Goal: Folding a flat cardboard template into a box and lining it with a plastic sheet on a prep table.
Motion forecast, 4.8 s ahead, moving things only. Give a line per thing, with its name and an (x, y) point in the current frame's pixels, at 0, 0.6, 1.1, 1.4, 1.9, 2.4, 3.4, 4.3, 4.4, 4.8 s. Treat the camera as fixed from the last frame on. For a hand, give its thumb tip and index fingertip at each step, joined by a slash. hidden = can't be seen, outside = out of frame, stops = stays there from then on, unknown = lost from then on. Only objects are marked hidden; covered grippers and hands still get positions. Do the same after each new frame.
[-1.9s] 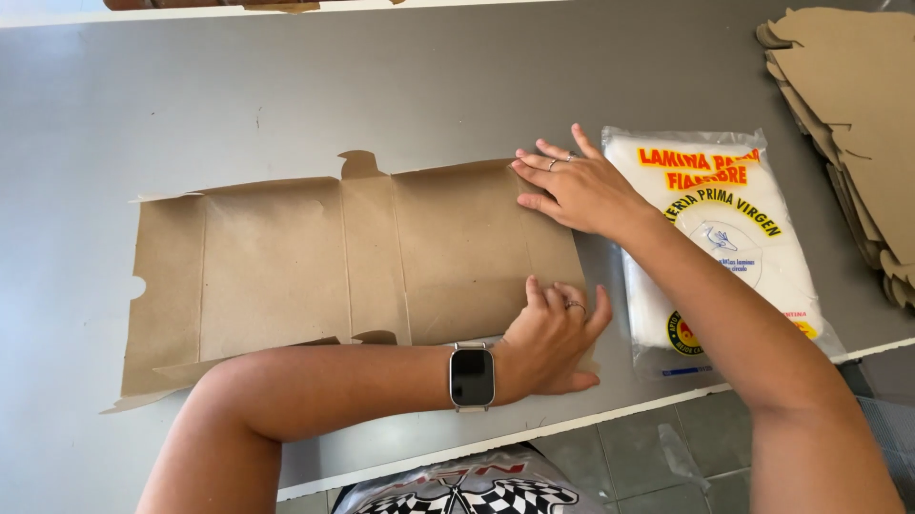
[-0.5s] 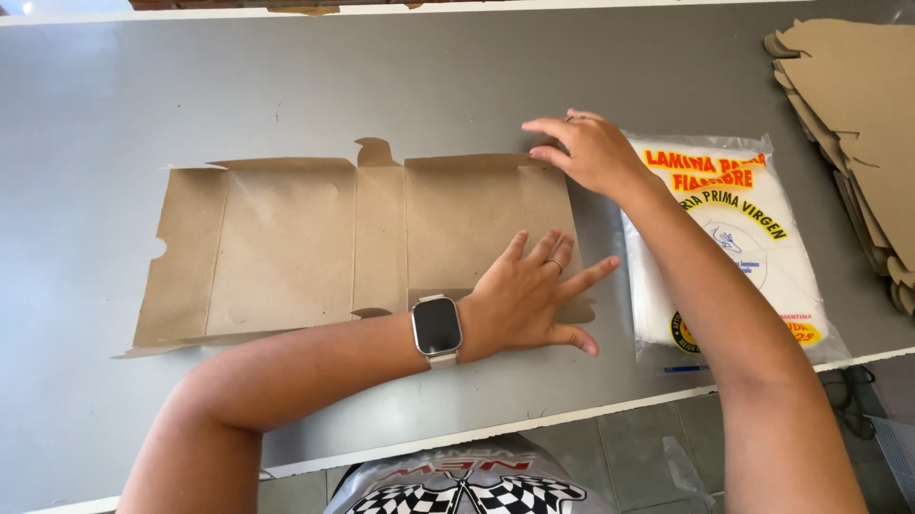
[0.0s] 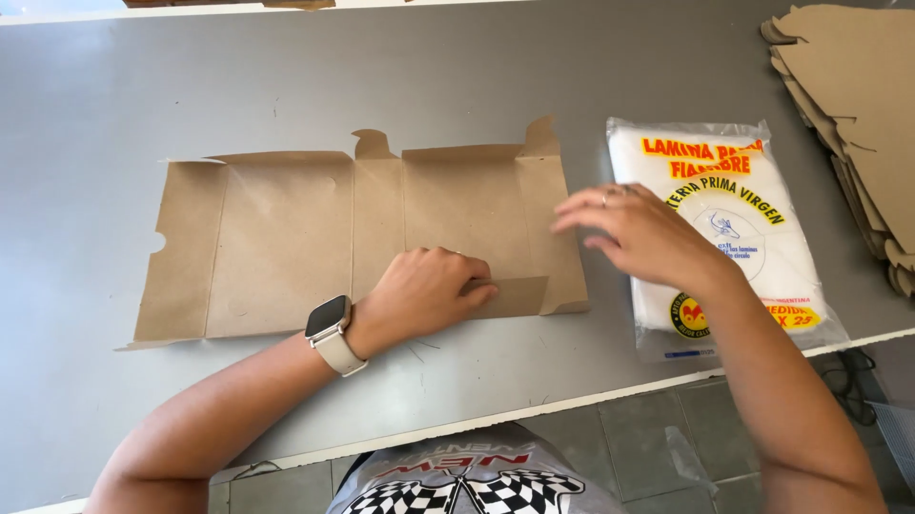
brown cardboard folding box: (369, 240) (366, 242) (360, 241) (354, 249) (354, 254) (365, 252) (397, 234) stops
left hand: (485, 293)/(479, 292) (490, 285)/(473, 302) (490, 284)/(475, 297) (490, 294)/(481, 299) (481, 316)/(478, 305) (448, 149)/(462, 130) (418, 153)/(443, 117) (210, 348)/(196, 348) (213, 332)/(199, 340) (224, 325)/(214, 341)
right hand: (584, 239)/(559, 224) (555, 292)/(567, 286) (520, 299)/(536, 301) (527, 293)/(543, 289) (547, 295)/(551, 284) (525, 124)/(513, 102) (526, 115)/(510, 120) (326, 318)/(309, 305) (326, 320)/(310, 313) (315, 334)/(297, 315)

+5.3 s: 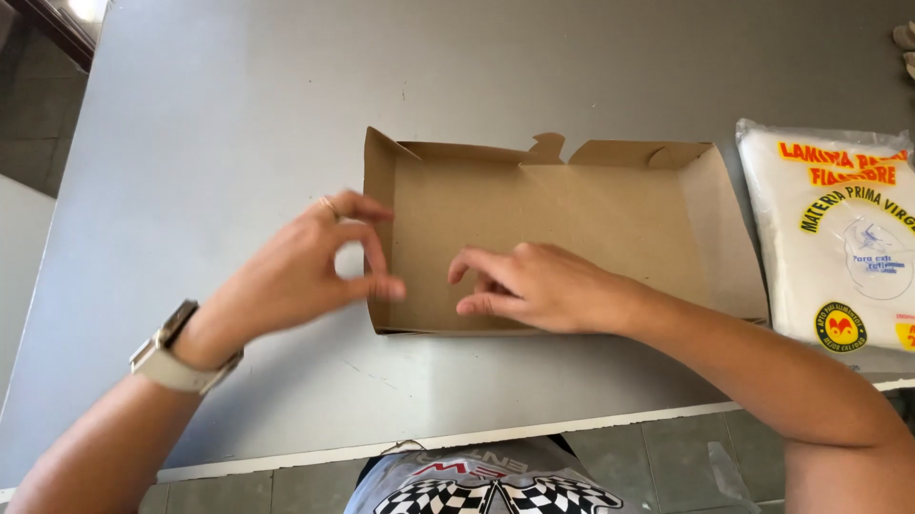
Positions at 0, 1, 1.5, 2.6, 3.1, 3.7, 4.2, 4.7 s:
brown cardboard folding box: (558, 231) (550, 234) (556, 237) (536, 221) (540, 209) (590, 165) (568, 176) (539, 219)
left hand: (397, 278)/(372, 265) (389, 145)/(387, 142) (403, 142)/(390, 157) (369, 178)/(387, 173) (423, 146)/(459, 152) (524, 133)/(526, 84) (519, 92)/(533, 28) (476, 163)/(490, 145)
right hand: (458, 294)/(458, 270) (445, 150)/(445, 149) (440, 159)/(426, 136) (613, 249)/(600, 200) (572, 291)/(559, 184) (565, 227)/(619, 138) (593, 132)/(568, 148) (530, 158)/(537, 158)

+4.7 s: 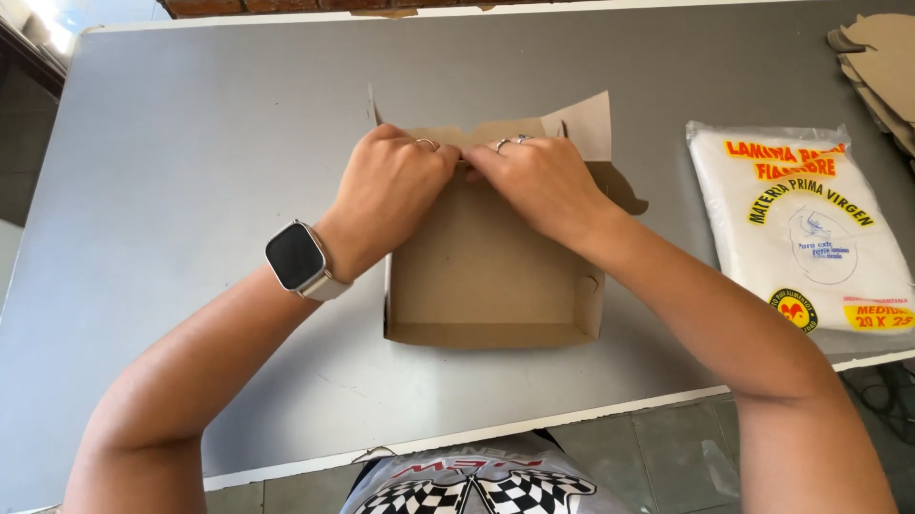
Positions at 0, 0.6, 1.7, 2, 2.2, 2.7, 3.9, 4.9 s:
brown cardboard folding box: (493, 228) (467, 217) (455, 210) (453, 206) (456, 198) (470, 192) (480, 226) (475, 229)
left hand: (429, 178)/(441, 161) (440, 138)/(461, 117) (484, 301)/(461, 328) (489, 308)/(463, 326) (477, 303)/(449, 322) (463, 317)/(460, 329) (367, 172)/(375, 176) (370, 171)/(380, 181)
right hand: (480, 171)/(486, 171) (585, 210)/(538, 168) (515, 279)/(539, 272) (501, 283)/(514, 283) (501, 282)/(511, 290) (507, 278)/(503, 283) (438, 134)/(440, 158) (418, 139)/(419, 168)

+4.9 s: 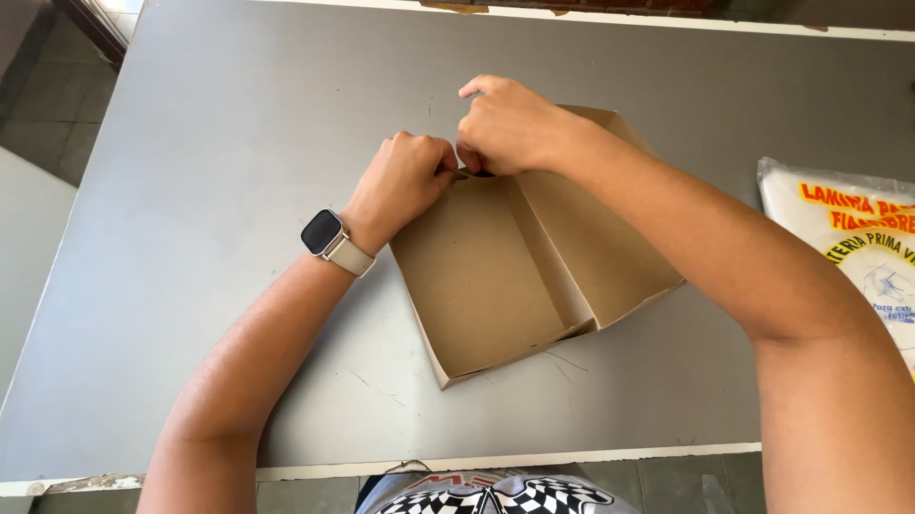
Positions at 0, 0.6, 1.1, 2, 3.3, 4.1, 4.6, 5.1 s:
brown cardboard folding box: (532, 243) (538, 236) (550, 233) (566, 231) (636, 238) stops
translucent plastic sheet: hidden hidden hidden hidden (697, 313) (670, 250) (643, 293) (636, 305)
left hand: (437, 171)/(445, 182) (399, 223)/(413, 228) (560, 359)/(568, 299) (646, 370)/(614, 293) (628, 197)/(603, 166) (583, 155)/(591, 149) (523, 234)/(544, 171) (592, 372)/(623, 285)
right hand: (489, 144)/(485, 173) (557, 115)/(533, 128) (885, 251)/(882, 240) (859, 269)/(849, 239) (859, 297)/(786, 180) (807, 169)/(792, 181) (712, 228)/(738, 169) (665, 274)/(690, 203)

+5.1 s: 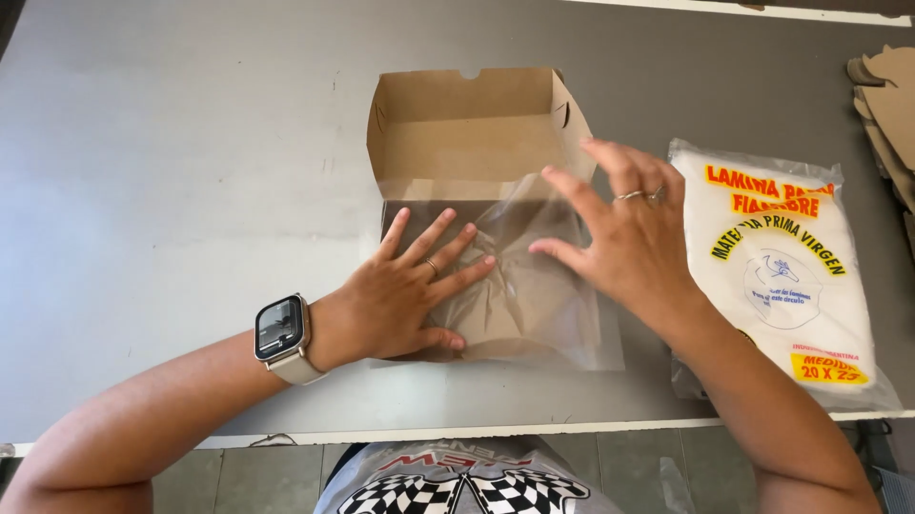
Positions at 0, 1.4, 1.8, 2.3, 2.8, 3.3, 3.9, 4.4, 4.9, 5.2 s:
brown cardboard folding box: (479, 207) (479, 207) (479, 207) (479, 207) (484, 198) (503, 257) (486, 275) (485, 276) (492, 167) (609, 70)
left hand: (463, 346)/(491, 259) (412, 288)/(435, 239) (400, 288)/(433, 240) (364, 70)/(342, 68) (385, 128)/(395, 117) (336, 250)/(385, 189) (340, 254)/(394, 255) (399, 371)/(384, 266) (382, 265)/(404, 180) (486, 157)/(488, 53)
right hand: (532, 248)/(549, 175) (561, 355)/(535, 244) (565, 348)/(532, 249) (613, 93)/(611, 110) (602, 103)/(597, 90) (615, 269)/(628, 189) (595, 282)/(570, 281) (586, 352)/(575, 274) (558, 277)/(594, 197) (652, 185)/(706, 101)

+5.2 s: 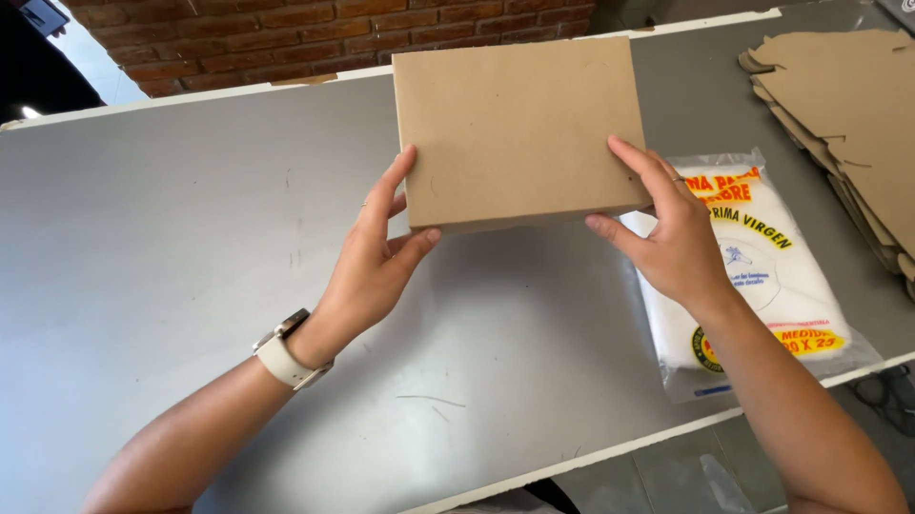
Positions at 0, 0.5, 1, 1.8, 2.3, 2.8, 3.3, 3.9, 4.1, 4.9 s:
brown cardboard folding box: (522, 136) (600, 43) (577, 79) (584, 83) stops
stack of flat cardboard templates: (851, 128) (851, 128) (851, 128) (851, 128) (851, 128) outside outside outside (778, 262) (405, 278)
left hand: (434, 233)/(413, 145) (536, 107)/(531, 54) (522, 126)/(522, 79) (835, 272)/(775, 213) outside/(839, 177) outside/(840, 155) outside/(896, 121) outside outside/(873, 150) (274, 317)/(263, 267)
right hand: (591, 219)/(615, 140) (658, 99)/(676, 33) (637, 126)/(638, 65) (832, 286)/(820, 249) outside outside outside outside (911, 171)/(872, 128) (530, 227)/(524, 172)

